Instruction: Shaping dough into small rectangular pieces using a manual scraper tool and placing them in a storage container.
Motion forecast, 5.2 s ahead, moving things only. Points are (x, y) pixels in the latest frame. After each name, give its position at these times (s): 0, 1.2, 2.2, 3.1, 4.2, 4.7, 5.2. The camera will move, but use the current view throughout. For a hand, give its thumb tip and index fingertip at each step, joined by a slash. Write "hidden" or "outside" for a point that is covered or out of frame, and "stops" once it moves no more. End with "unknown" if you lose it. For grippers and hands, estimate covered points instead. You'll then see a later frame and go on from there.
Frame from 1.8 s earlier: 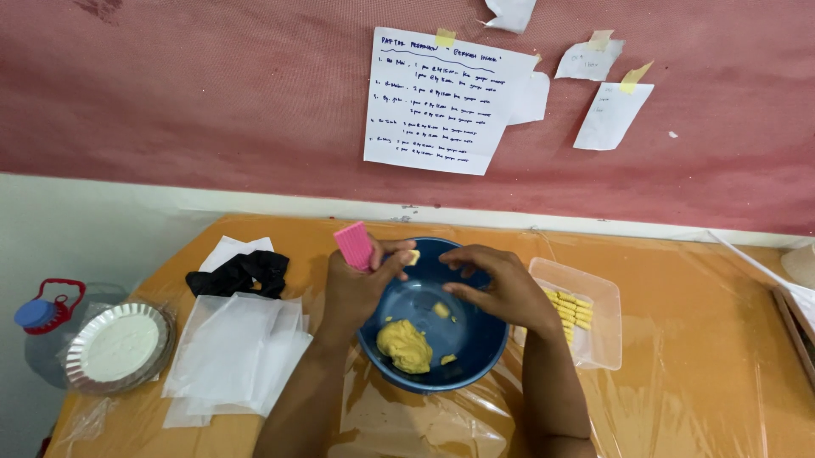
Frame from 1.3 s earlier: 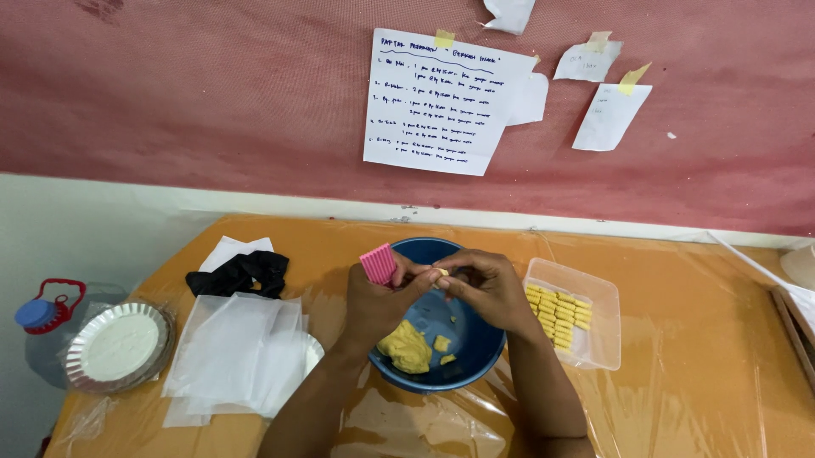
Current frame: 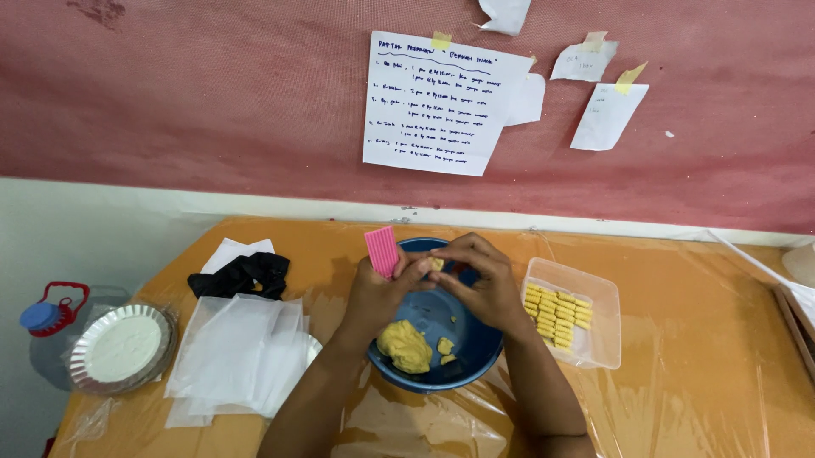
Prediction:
pink ridged scraper paddle: (383, 252) (428, 248) (430, 252) (432, 263) (435, 271) stops
left hand: (426, 262)/(398, 280) (420, 263)/(436, 258) (425, 255)/(429, 291) (437, 269)/(431, 299) (455, 283)/(435, 291) (450, 281)/(442, 297) (444, 281)/(432, 275)
right hand: (433, 272)/(434, 250) (436, 262)/(439, 254) (442, 264)/(452, 233) (454, 253)/(442, 257) (461, 257)/(447, 263) (457, 260)/(445, 266) (453, 262)/(443, 265)

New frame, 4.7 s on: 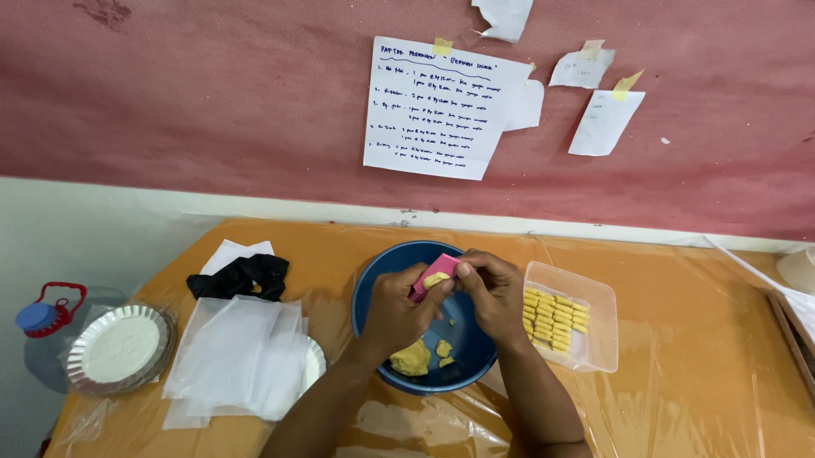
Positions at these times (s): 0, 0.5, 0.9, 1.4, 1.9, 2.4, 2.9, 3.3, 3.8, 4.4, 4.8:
left hand: (451, 282)/(443, 298) (445, 282)/(432, 277) (451, 283)/(440, 271) (442, 275)/(434, 277) (435, 271)/(427, 288) (434, 274)/(444, 281) (425, 263)/(443, 275) (431, 259)/(438, 273) (433, 266)/(434, 278) (436, 273)/(425, 288) (438, 276)/(430, 290)

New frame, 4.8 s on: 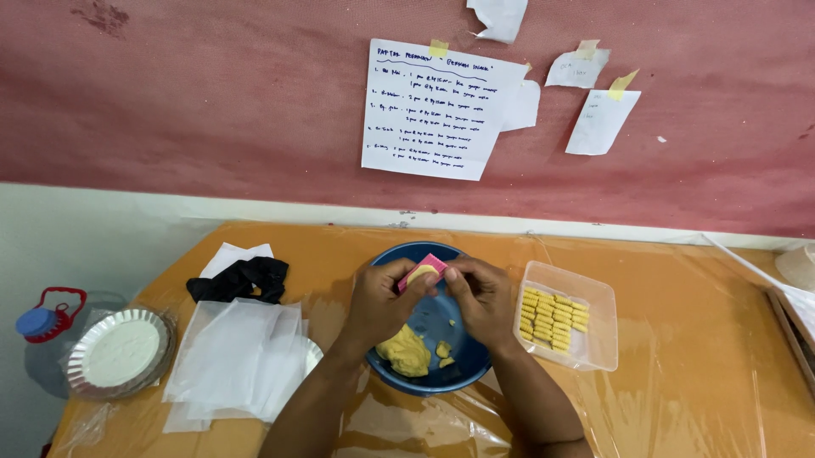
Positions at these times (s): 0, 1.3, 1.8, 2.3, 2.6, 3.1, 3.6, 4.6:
pink ridged scraper paddle: (423, 272) (440, 265) (439, 269) (440, 286) (439, 280) (436, 276) (436, 263) (438, 255)
yellow dough piece: (422, 275) (442, 268) (439, 271) (437, 288) (439, 282) (440, 276) (441, 263) (445, 255)
left hand: (435, 277)/(427, 291) (429, 277)/(439, 276) (430, 275)/(437, 277) (433, 292)/(440, 293) (434, 283)/(441, 269) (450, 291)/(451, 259) (439, 283)/(442, 244) (432, 272)/(425, 231)
right hand: (446, 265)/(434, 267) (442, 272)/(438, 283) (438, 274)/(448, 294) (439, 279)/(442, 289) (450, 264)/(452, 292) (460, 262)/(447, 288) (463, 245)/(458, 275) (462, 251)/(449, 241)

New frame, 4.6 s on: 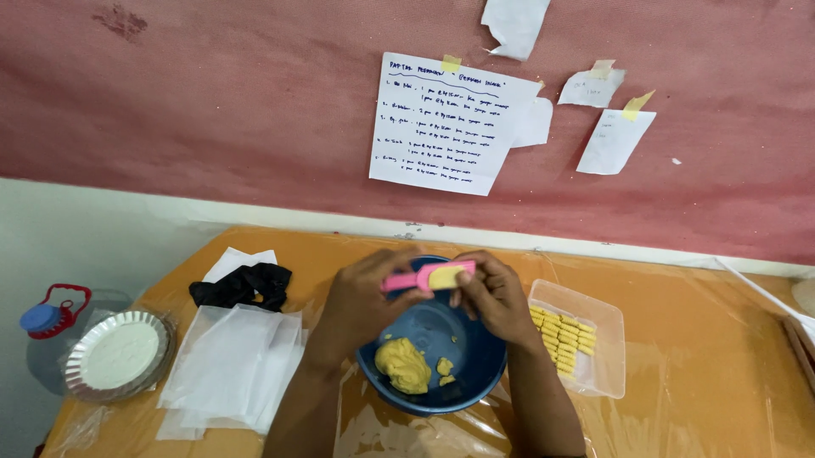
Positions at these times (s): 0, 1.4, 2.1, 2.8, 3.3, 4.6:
pink ridged scraper paddle: (438, 276) (433, 268) (430, 272) (432, 269) (429, 267) (423, 267)
yellow dough piece: (446, 277) (440, 275) (435, 278) (439, 275) (433, 275) (425, 273)
left hand: (431, 294)/(426, 252) (455, 295)/(445, 256) (437, 276)/(441, 257) (430, 266)/(444, 247) (435, 269)/(441, 246) (442, 274)/(443, 251)
right hand: (463, 273)/(450, 262) (447, 284)/(444, 294) (441, 290)/(436, 297) (440, 285)/(436, 293) (438, 290)/(437, 298) (433, 294)/(436, 305)

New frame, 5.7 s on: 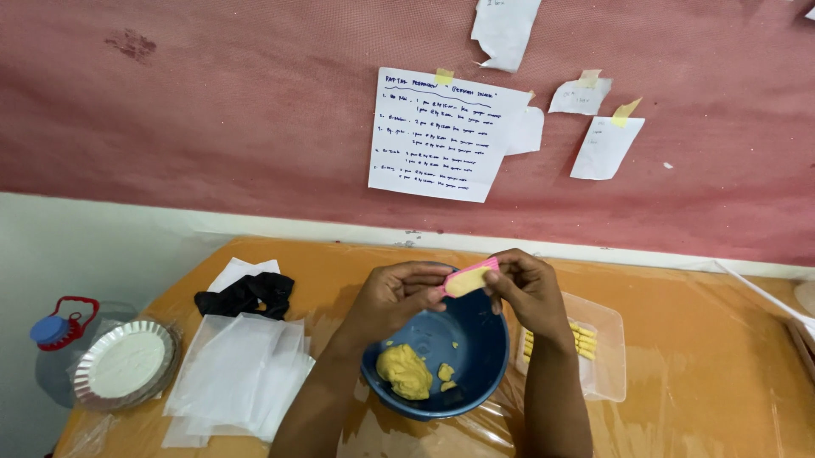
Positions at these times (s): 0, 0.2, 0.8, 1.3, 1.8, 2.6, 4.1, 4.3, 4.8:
pink ridged scraper paddle: (467, 280) (466, 283) (473, 269) (468, 271) (468, 272) (460, 275) (453, 267) (450, 272) (453, 277)
yellow dough piece: (467, 281) (465, 287) (470, 274) (466, 275) (465, 275) (460, 277) (453, 267) (448, 271) (451, 277)
left hand: (442, 293)/(451, 267) (453, 301)/(462, 284) (454, 286)/(465, 285) (449, 285)/(462, 285) (449, 286)/(462, 284) (446, 285)/(460, 286) (439, 280)/(452, 270) (463, 297)/(454, 272) (460, 295)/(455, 279)
right hand: (487, 274)/(484, 268) (481, 276)/(478, 273) (457, 263)/(455, 254) (459, 261)/(460, 253) (465, 260)/(461, 252) (469, 257)/(459, 249) (468, 265)/(457, 282) (464, 268)/(455, 289) (467, 270)/(459, 296)

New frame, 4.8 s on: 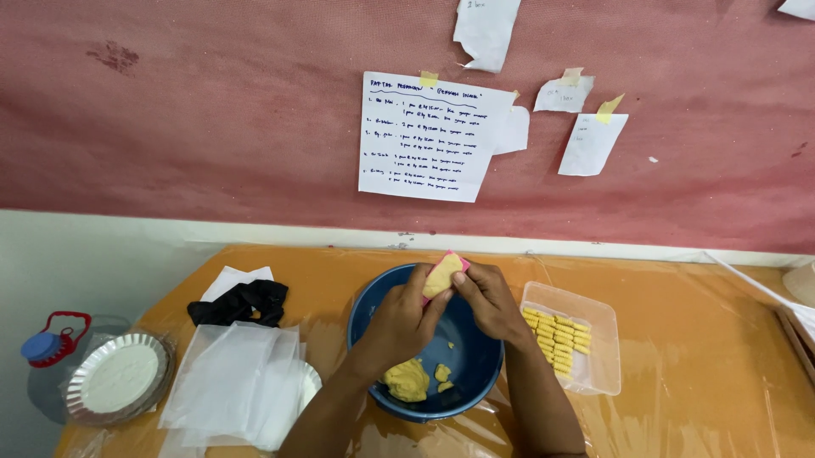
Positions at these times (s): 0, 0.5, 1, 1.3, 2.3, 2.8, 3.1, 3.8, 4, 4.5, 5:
yellow dough piece: (442, 276) (443, 276) (435, 269) (436, 267) (447, 274) (453, 279) (452, 279) (458, 285) (454, 286) (452, 286) (440, 274)
left hand: (450, 294)/(445, 278) (439, 312)/(443, 258) (427, 328)/(433, 259) (435, 313)/(437, 255) (440, 314)/(448, 260) (445, 320)/(453, 263) (444, 319)/(455, 261) (446, 323)/(457, 272) (442, 322)/(457, 270) (438, 323)/(454, 268) (427, 305)/(439, 255)
right hand: (457, 269)/(451, 295) (460, 267)/(455, 294) (430, 287)/(447, 301) (437, 286)/(441, 300) (451, 271)/(446, 288) (462, 266)/(458, 286) (464, 264)/(463, 284) (477, 279)/(465, 286) (470, 267)/(466, 285) (473, 269)/(462, 285) (463, 276)/(461, 250)

